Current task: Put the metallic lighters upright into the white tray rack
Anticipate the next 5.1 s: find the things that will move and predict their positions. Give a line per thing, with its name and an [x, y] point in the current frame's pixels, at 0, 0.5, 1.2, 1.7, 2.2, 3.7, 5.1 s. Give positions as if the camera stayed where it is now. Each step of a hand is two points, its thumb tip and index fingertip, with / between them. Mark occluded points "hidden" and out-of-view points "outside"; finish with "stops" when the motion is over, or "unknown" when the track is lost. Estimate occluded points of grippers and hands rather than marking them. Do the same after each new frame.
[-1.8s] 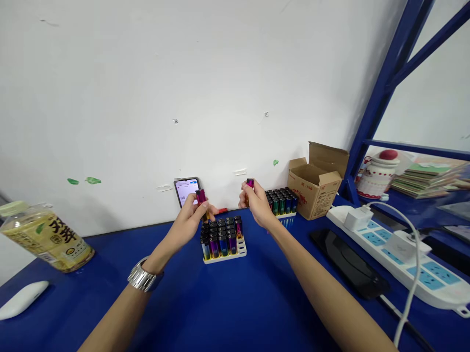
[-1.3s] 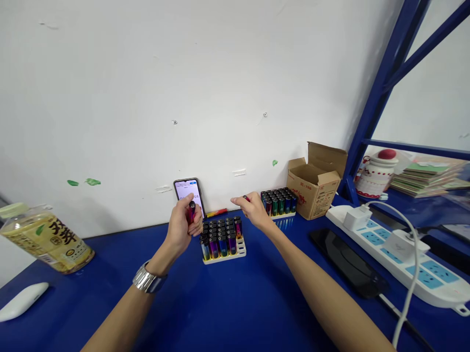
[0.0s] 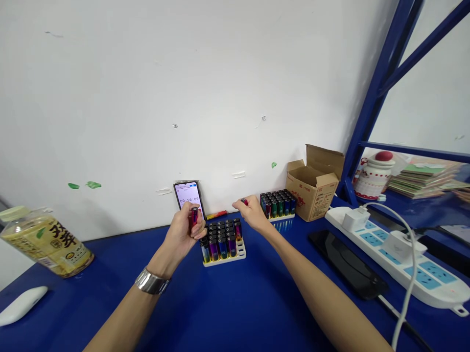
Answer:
purple-gold metallic lighter: [245, 202] [235, 201] [241, 236] [241, 237] [240, 236] [240, 238] hidden
purple-gold metallic lighter: [193, 218] [201, 212] [204, 213] [206, 215] [207, 215] [218, 222] [241, 240]
left hand: [200, 204]/[197, 219] [199, 196]/[211, 204] [204, 196]/[214, 205] [207, 198]/[217, 208] [209, 198]/[219, 209] [224, 207]/[223, 211] [207, 207]/[207, 210]
right hand: [234, 203]/[247, 210] [233, 194]/[235, 204] [237, 232]/[244, 226] [237, 235]/[245, 228] [236, 232]/[243, 228] [218, 207]/[217, 208] [233, 207]/[241, 217]

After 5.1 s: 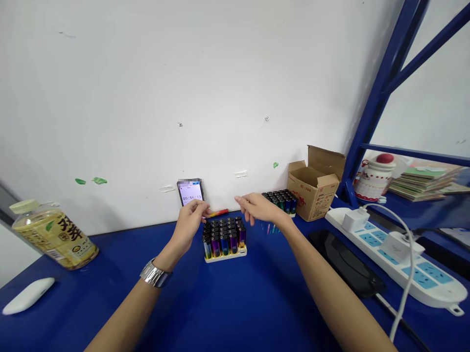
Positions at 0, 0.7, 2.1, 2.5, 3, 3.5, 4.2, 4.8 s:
red-gold metallic lighter: [218, 212] [218, 212] [244, 213] [245, 213] [246, 214] [245, 224] [243, 241] [242, 242]
left hand: [210, 204]/[209, 208] [213, 233]/[216, 227] [208, 230]/[215, 229] [208, 230]/[215, 228] [208, 230]/[214, 231] [207, 229]/[212, 232] [207, 230]/[213, 233] [204, 223]/[209, 225]
right hand: [234, 205]/[242, 215] [242, 220]/[230, 212] [245, 200]/[245, 217] stops

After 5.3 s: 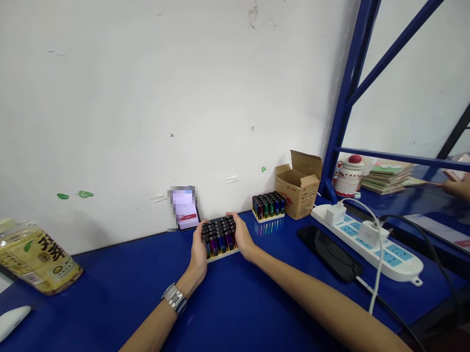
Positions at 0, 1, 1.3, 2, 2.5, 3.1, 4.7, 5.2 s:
white tray rack: [222, 251] [230, 238] [229, 238] [227, 240] [228, 239] [229, 243] [242, 242] [240, 243]
bunch of metallic lighters: [220, 237] [227, 224] [226, 224] [227, 230] [229, 229] [229, 234] [228, 242] [228, 244]
left hand: [201, 222]/[208, 218] [217, 231]/[213, 230] [218, 229]/[213, 230] [249, 223]/[248, 209] [243, 224]/[245, 215] [244, 221]/[243, 215] [223, 218]/[225, 221] [218, 220]/[219, 225]

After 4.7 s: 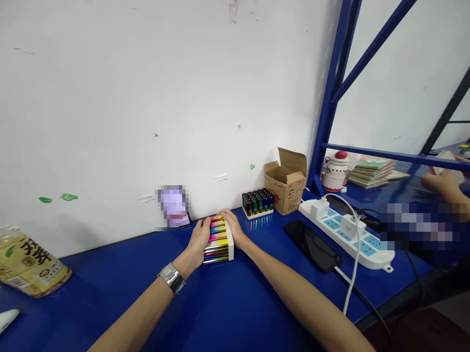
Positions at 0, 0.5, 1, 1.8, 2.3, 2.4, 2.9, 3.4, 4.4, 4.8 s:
left hand: [211, 217]/[213, 219] [206, 219]/[208, 224] [207, 219]/[209, 217] [204, 222]/[203, 217] [203, 224]/[201, 218] [202, 224]/[200, 218] [202, 225]/[200, 218] [203, 226]/[203, 219] [203, 230]/[205, 222] [205, 232]/[206, 221]
right hand: [223, 214]/[220, 219] [221, 214]/[218, 220] [222, 213]/[220, 218] [222, 262]/[218, 211] [219, 261]/[217, 211] [218, 262]/[216, 211] [218, 262]/[217, 212] stops

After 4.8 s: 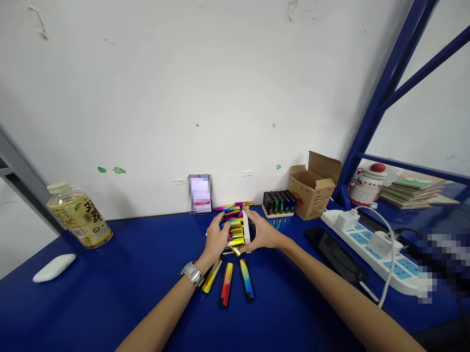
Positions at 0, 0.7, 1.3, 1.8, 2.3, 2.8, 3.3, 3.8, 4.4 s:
white tray rack: [246, 228] [248, 228] [251, 228] [255, 228] [259, 228] [263, 219] [275, 233] [268, 238] [268, 238]
bunch of metallic lighters: [235, 232] [234, 235] [236, 237] [238, 241] [238, 245] [238, 245] [237, 245] [233, 246] [233, 246]
left hand: [227, 221]/[228, 211] [225, 222]/[229, 220] [223, 223]/[227, 223] [225, 225]/[228, 226] [225, 225]/[228, 226] [224, 225]/[227, 227] [227, 215]/[227, 214] [235, 208]/[231, 207] [234, 209]/[231, 209]
right hand: [241, 253]/[241, 204] [242, 253]/[241, 203] [249, 253]/[245, 203] [253, 251]/[247, 203] [256, 248]/[250, 203] [262, 216]/[257, 203] [279, 220]/[275, 224] [247, 209]/[244, 211] [242, 207]/[239, 205]

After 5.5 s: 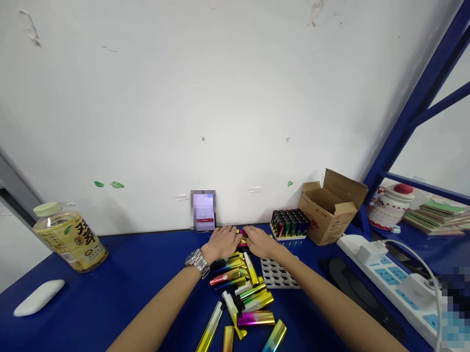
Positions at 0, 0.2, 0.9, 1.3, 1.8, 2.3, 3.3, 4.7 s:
white tray rack: [279, 274] [279, 274] [293, 268] [245, 231] [235, 242] stops
bunch of metallic lighters: [236, 274] [238, 278] [239, 284] [233, 297] stops
red-gold metallic lighter: hidden hidden hidden [235, 251] [227, 256] [224, 254] [221, 231] [226, 225]
magenta metallic lighter: hidden hidden hidden [261, 249] [263, 251] [265, 254] [253, 223] [237, 223]
left hand: [240, 234]/[238, 234] [239, 240]/[236, 234] [260, 253]/[258, 236] [235, 274]/[239, 250] [221, 261]/[226, 252] [215, 258]/[216, 258] [234, 223]/[223, 236] [227, 224]/[229, 229]
right hand: [248, 237]/[244, 236] [251, 239]/[245, 237] [294, 284]/[282, 254] [247, 242]/[242, 225] [244, 237]/[234, 235] [278, 260]/[272, 258] [254, 210]/[254, 229] [237, 223]/[235, 230]

